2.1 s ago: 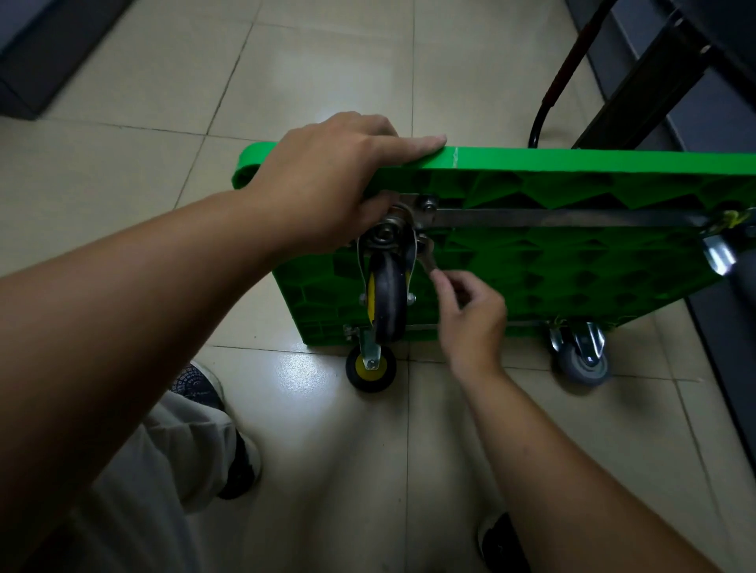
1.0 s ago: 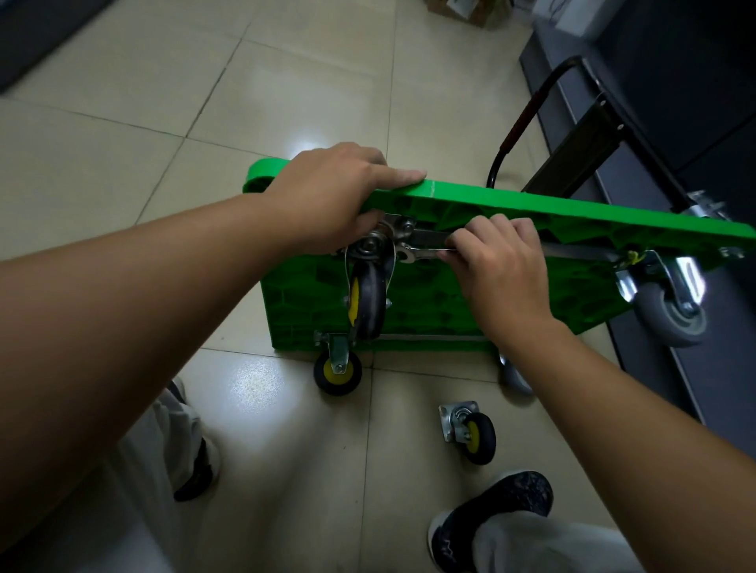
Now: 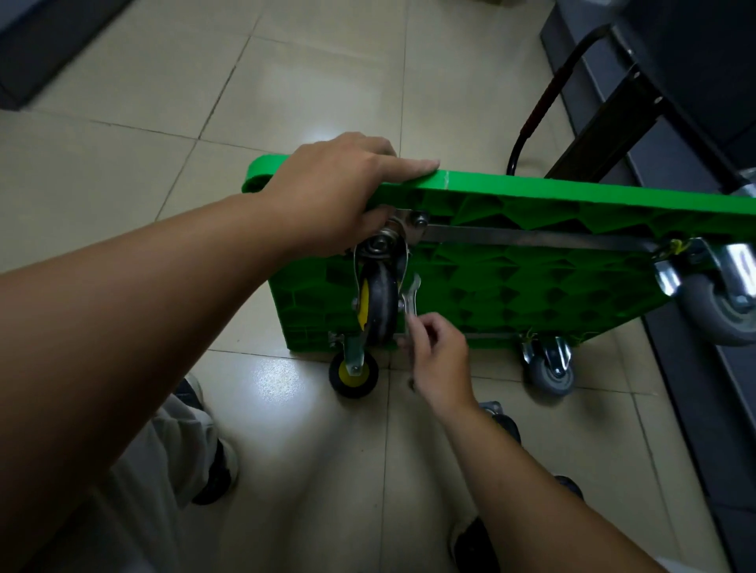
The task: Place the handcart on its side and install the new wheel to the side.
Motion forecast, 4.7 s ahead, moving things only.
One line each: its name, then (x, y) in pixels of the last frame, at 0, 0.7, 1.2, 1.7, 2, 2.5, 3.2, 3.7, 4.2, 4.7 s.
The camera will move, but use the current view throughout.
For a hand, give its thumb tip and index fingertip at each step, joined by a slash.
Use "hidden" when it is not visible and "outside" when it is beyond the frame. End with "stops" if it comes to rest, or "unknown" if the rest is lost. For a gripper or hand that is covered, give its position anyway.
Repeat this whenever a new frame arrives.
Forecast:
silver open-end wrench: (413, 319) (466, 261) (455, 258) (402, 302) (458, 318) (457, 251) (479, 367) (454, 255) (441, 272) (444, 367)
left hand: (389, 197)/(436, 142) (382, 204)/(429, 157) (384, 196)/(434, 156) (386, 196)/(434, 159) (387, 205)/(435, 161) (391, 199)/(436, 155) (391, 198)/(436, 158) (390, 198)/(435, 156) (384, 197)/(433, 150) (389, 197)/(434, 157)
right hand: (409, 320)/(404, 339) (463, 259)/(460, 253) (457, 257)/(463, 258) (391, 314)/(383, 313) (458, 319)/(462, 323) (458, 250)/(465, 252) (484, 366)/(480, 365) (455, 247)/(460, 250) (440, 273)/(447, 280) (443, 368)/(446, 369)

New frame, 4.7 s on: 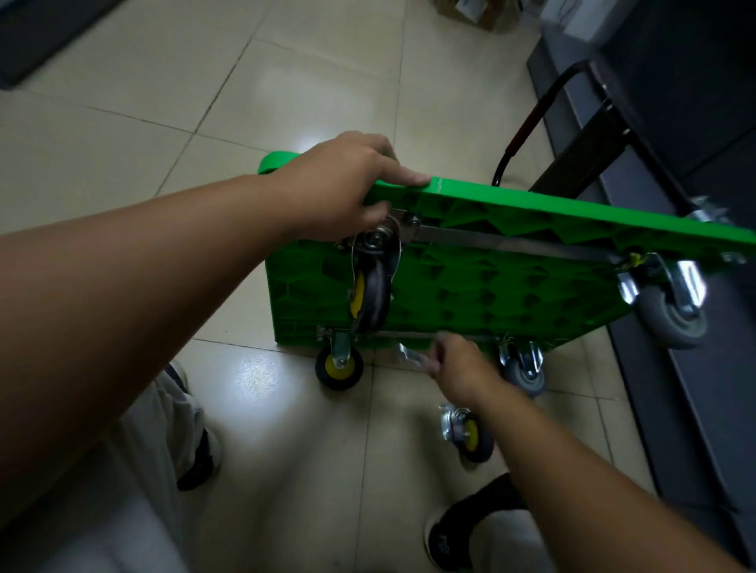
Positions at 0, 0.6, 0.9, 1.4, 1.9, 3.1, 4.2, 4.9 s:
silver open-end wrench: (428, 360) (444, 257) (435, 252) (449, 248) (443, 263) (449, 242) (433, 356) (448, 247)
right hand: (426, 362)/(429, 362) (441, 253)/(448, 254) (430, 253)/(439, 252) (454, 243)/(465, 246) (443, 266)/(453, 272) (453, 240)/(470, 243) (424, 351)/(439, 353) (439, 241)/(460, 244)

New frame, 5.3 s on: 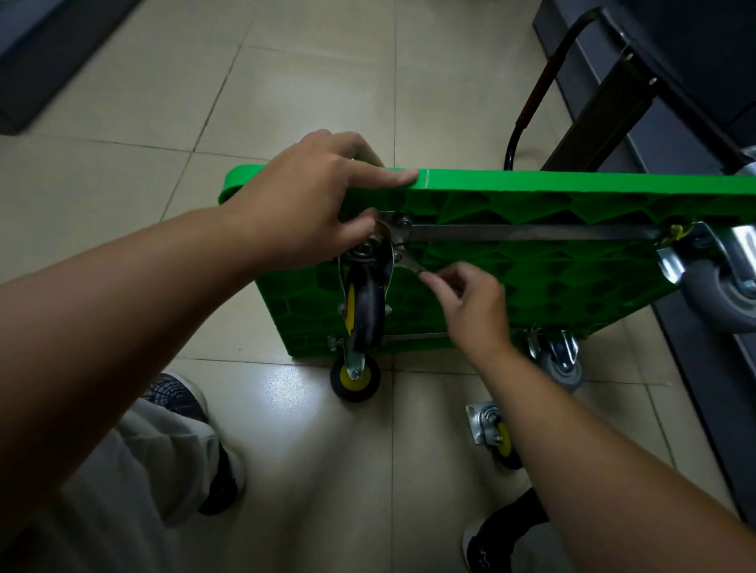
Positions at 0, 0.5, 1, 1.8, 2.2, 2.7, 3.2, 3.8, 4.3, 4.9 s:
silver open-end wrench: (430, 276) (445, 351) (445, 242) (410, 291) (436, 333) (444, 252) (447, 250) (401, 321) (452, 246) (410, 287)
right hand: (425, 275)/(433, 286) (429, 348)/(452, 358) (440, 244)/(466, 246) (402, 288)/(398, 299) (429, 327)/(444, 348) (439, 261)/(465, 248) (441, 251)/(472, 250) (399, 316)/(408, 335) (446, 237)/(476, 231) (405, 286)/(414, 302)

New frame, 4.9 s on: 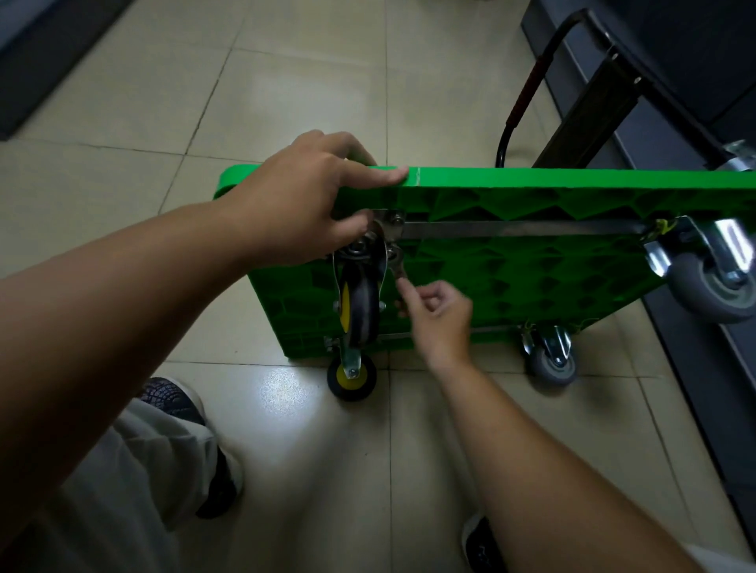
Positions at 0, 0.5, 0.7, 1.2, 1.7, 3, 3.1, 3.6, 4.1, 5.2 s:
silver open-end wrench: (405, 286) (459, 340) (460, 248) (444, 243) (435, 265) (436, 241) (440, 247) (427, 279) (479, 247) (430, 190)
left hand: (369, 212)/(406, 161) (369, 211)/(406, 164) (367, 216)/(404, 169) (372, 210)/(407, 163) (371, 212)/(406, 164) (371, 211)/(407, 163) (372, 212)/(408, 162) (367, 216)/(405, 166) (356, 225)/(397, 173) (325, 208)/(359, 160)
right hand: (400, 285)/(410, 300) (449, 336)/(477, 329) (448, 250)/(484, 248) (427, 246)/(464, 237) (423, 265)/(446, 271) (423, 246)/(459, 236) (427, 250)/(463, 244) (414, 277)/(432, 287) (466, 256)/(506, 254) (429, 170)/(437, 172)

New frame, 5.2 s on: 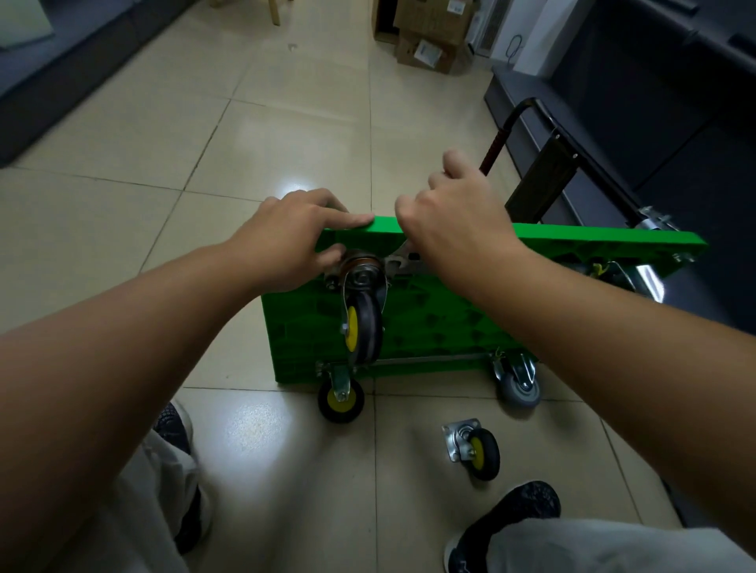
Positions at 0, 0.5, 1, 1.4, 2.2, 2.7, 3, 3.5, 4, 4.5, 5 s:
silver open-end wrench: (428, 234) (428, 221) (422, 225) (438, 232) (439, 254) (445, 243) (371, 242) (342, 243) (357, 225) (358, 224) (330, 390)
left hand: (342, 244)/(371, 209) (344, 240)/(373, 206) (345, 241)/(372, 208) (348, 239)/(373, 205) (345, 240)/(370, 204) (321, 250)/(359, 198) (312, 247)/(352, 202) (310, 253)/(337, 222) (311, 253)/(344, 207) (315, 254)/(349, 204) (316, 251)/(349, 201)
right hand: (426, 219)/(433, 221) (414, 226)/(444, 201) (425, 211)/(435, 210) (418, 232)/(451, 212) (420, 251)/(457, 255) (425, 239)/(468, 242) (362, 260)/(399, 241) (345, 208)/(355, 217) (374, 239)/(374, 220) (341, 228)/(363, 200) (327, 383)/(331, 402)

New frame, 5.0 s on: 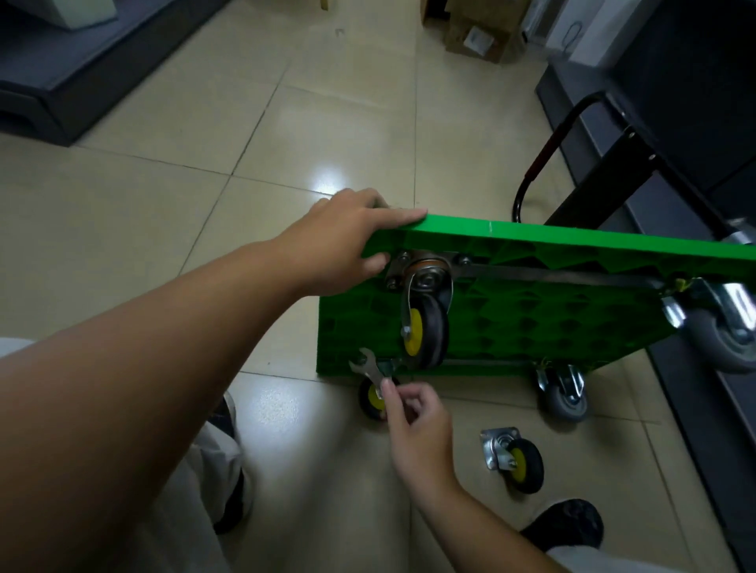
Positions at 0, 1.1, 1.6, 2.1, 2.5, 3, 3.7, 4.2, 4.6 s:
silver open-end wrench: (385, 392) (358, 313) (370, 313) (364, 310) (362, 330) (380, 463) (384, 475) stops
left hand: (385, 251)/(424, 200) (381, 254)/(419, 206) (380, 258)/(417, 207) (352, 247)/(414, 206) (373, 257)/(417, 209) (375, 257)/(412, 206) (373, 259)/(410, 208) (377, 224)/(389, 189) (273, 194)/(270, 191)
right hand: (383, 385)/(385, 404) (370, 304)/(353, 306) (376, 309)/(356, 307) (376, 299)/(351, 313) (366, 324)/(347, 333) (389, 477)/(383, 476) (389, 463)/(397, 468) (436, 223)/(435, 233) (423, 139)/(428, 139)

